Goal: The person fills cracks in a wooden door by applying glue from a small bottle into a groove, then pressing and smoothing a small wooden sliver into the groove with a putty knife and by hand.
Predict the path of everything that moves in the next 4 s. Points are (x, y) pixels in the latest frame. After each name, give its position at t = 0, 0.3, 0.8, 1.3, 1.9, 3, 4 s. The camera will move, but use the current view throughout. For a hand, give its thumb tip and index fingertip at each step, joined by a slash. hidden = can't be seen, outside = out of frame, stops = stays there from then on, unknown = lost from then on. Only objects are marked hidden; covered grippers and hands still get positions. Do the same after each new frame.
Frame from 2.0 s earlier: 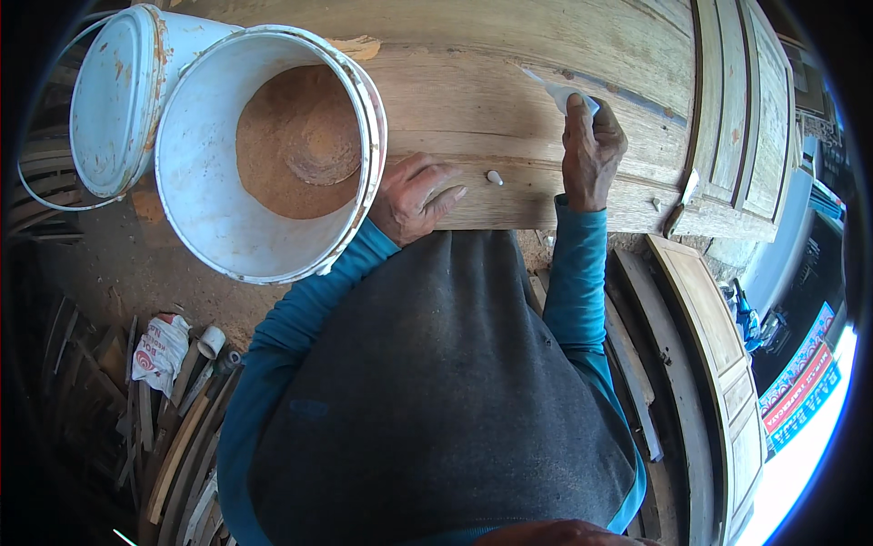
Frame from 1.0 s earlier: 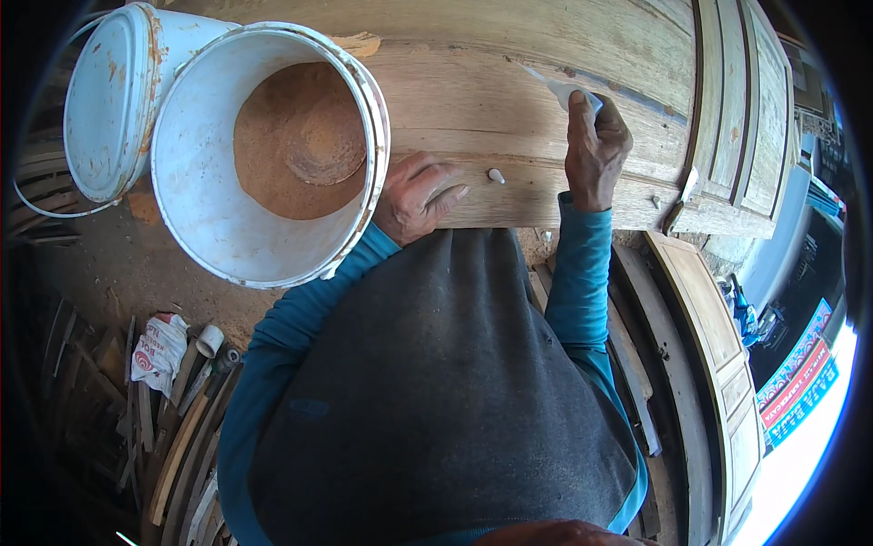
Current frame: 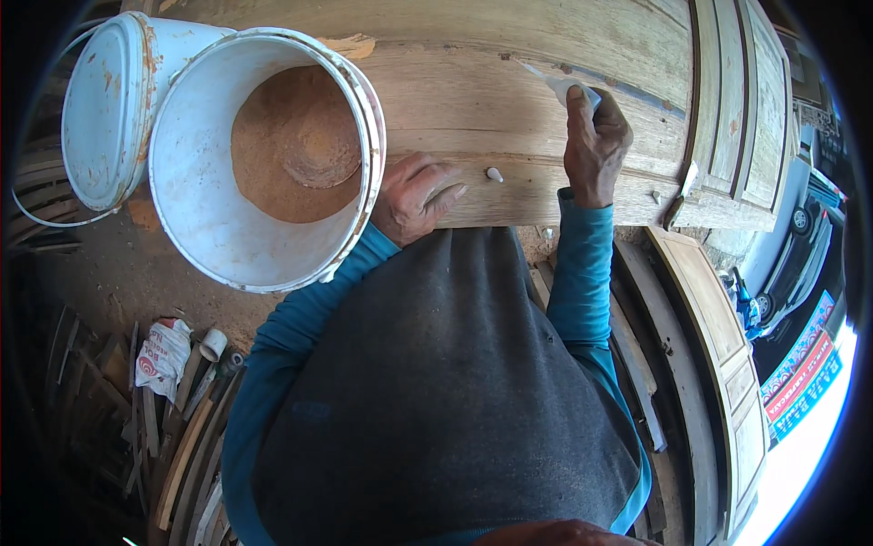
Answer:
small white glue bottle: (566, 90) (571, 91) (573, 92) (570, 90) (574, 89) (568, 91) (526, 76)
right hand: (573, 86)/(569, 89) (577, 87)/(575, 90) (580, 88)/(577, 92) (577, 86)/(573, 90) (584, 84)/(576, 86) (582, 87)/(569, 94) (534, 70)/(527, 82)

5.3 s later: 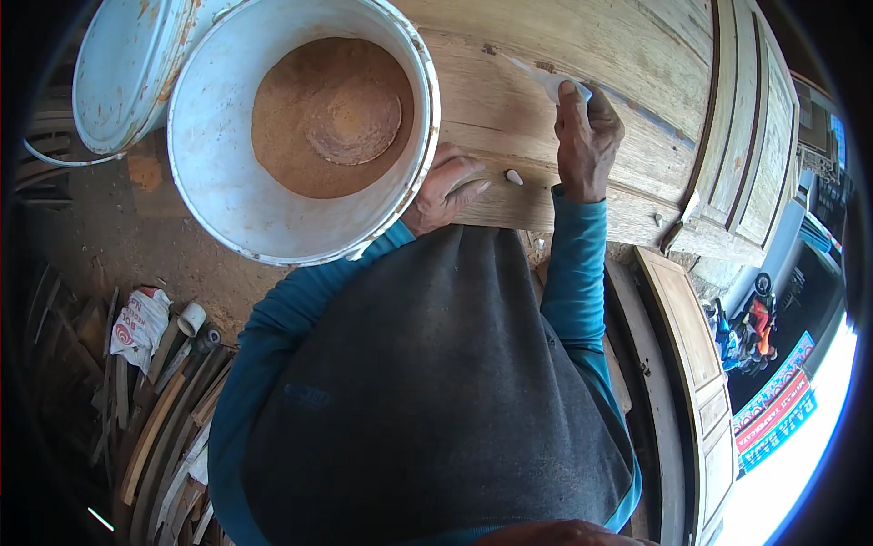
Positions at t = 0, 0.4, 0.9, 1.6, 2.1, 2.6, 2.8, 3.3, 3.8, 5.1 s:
small white glue bottle: (557, 86) (562, 89) (564, 90) (561, 88) (562, 88) (558, 87) (560, 88) (573, 95) (527, 76) (525, 71)
right hand: (568, 83)/(557, 91) (572, 86)/(563, 91) (574, 87)/(567, 91) (574, 83)/(563, 93) (573, 84)/(564, 89) (570, 87)/(561, 92) (571, 86)/(562, 94) (584, 88)/(571, 93) (540, 68)/(528, 82) (537, 68)/(526, 80)

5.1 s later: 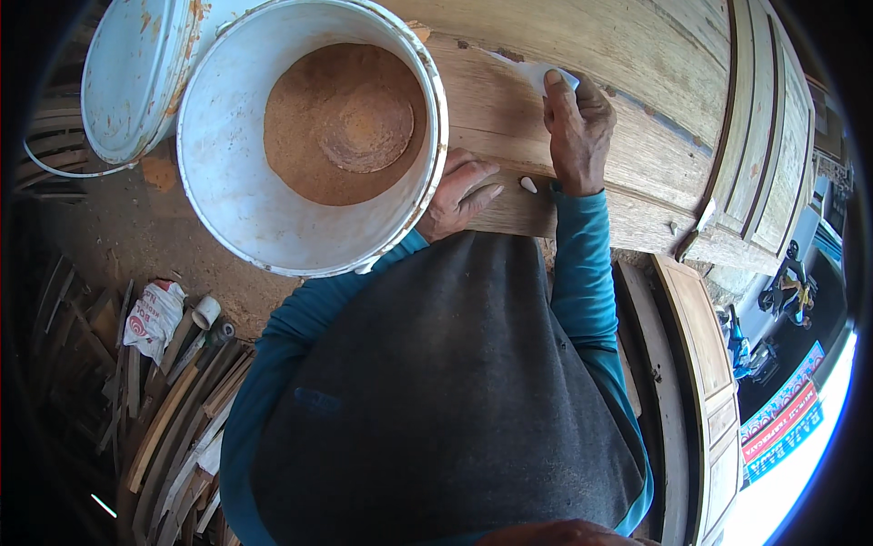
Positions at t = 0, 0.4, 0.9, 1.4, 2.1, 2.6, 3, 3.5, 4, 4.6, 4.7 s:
small white glue bottle: (540, 76) (540, 78) (544, 78) (560, 77) (645, 189) (654, 246) (642, 236) (644, 234) (637, 243) (637, 247) (628, 244)
white lidded bucket: (150, 71) (150, 71) (150, 71) (150, 71) (150, 71) (150, 71) (150, 71) (150, 71) (168, 18) outside outside
left hand: (489, 190)/(491, 168) (489, 189)/(491, 167) (491, 189)/(493, 167) (481, 185)/(487, 168) (471, 180)/(476, 158) (463, 192)/(458, 161) (444, 245)/(430, 221) (155, 230)/(135, 209) (91, 96)/(98, 86) unknown
right hand: (553, 74)/(542, 85) (551, 74)/(542, 87) (555, 76)/(544, 85) (555, 77)/(536, 85) (619, 179)/(610, 156) (626, 224)/(630, 210) (622, 217)/(630, 216) (630, 216)/(637, 212) (628, 229)/(631, 229) (627, 232)/(629, 231) (617, 228)/(618, 228)

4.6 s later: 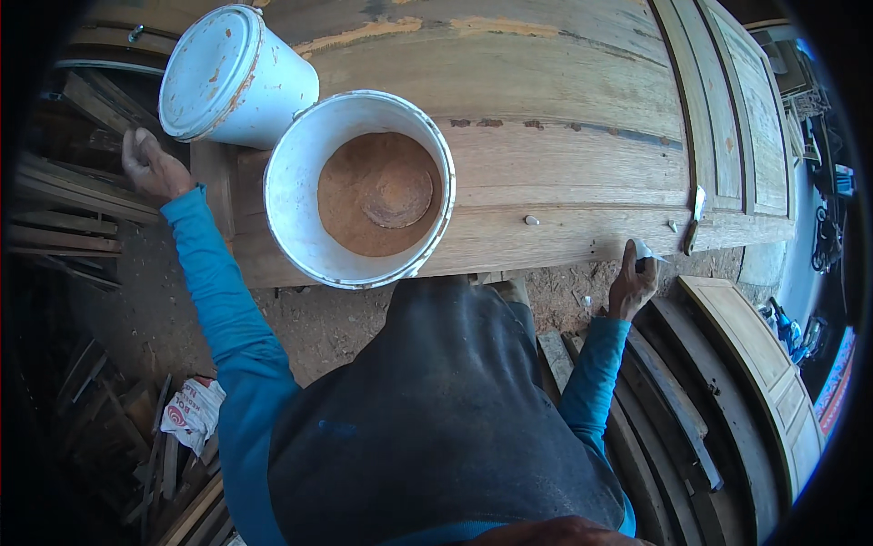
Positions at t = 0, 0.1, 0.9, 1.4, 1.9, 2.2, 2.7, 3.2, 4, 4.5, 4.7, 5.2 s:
open white bucket of sawdust: (360, 188) (360, 188) (269, 264) (219, 268) (214, 231) (218, 229) (222, 236) (222, 240) hidden hidden hidden hidden
left hand: (145, 130)/(139, 127) (166, 156)/(170, 142) (196, 310)/(192, 286) (169, 305)/(170, 285) (164, 256)/(170, 230) (166, 251)/(177, 228) (155, 248)/(176, 234) (157, 261)/(179, 241) unknown
right hand: (631, 244)/(634, 245) (623, 245)/(625, 247) (611, 231)/(619, 234) (583, 258)/(609, 254) (557, 246)/(589, 236) (567, 197)/(591, 178) (500, 97)/(517, 68) (460, 69)/(474, 44) (419, 5)/outside (407, 11)/outside (407, 9)/outside outside

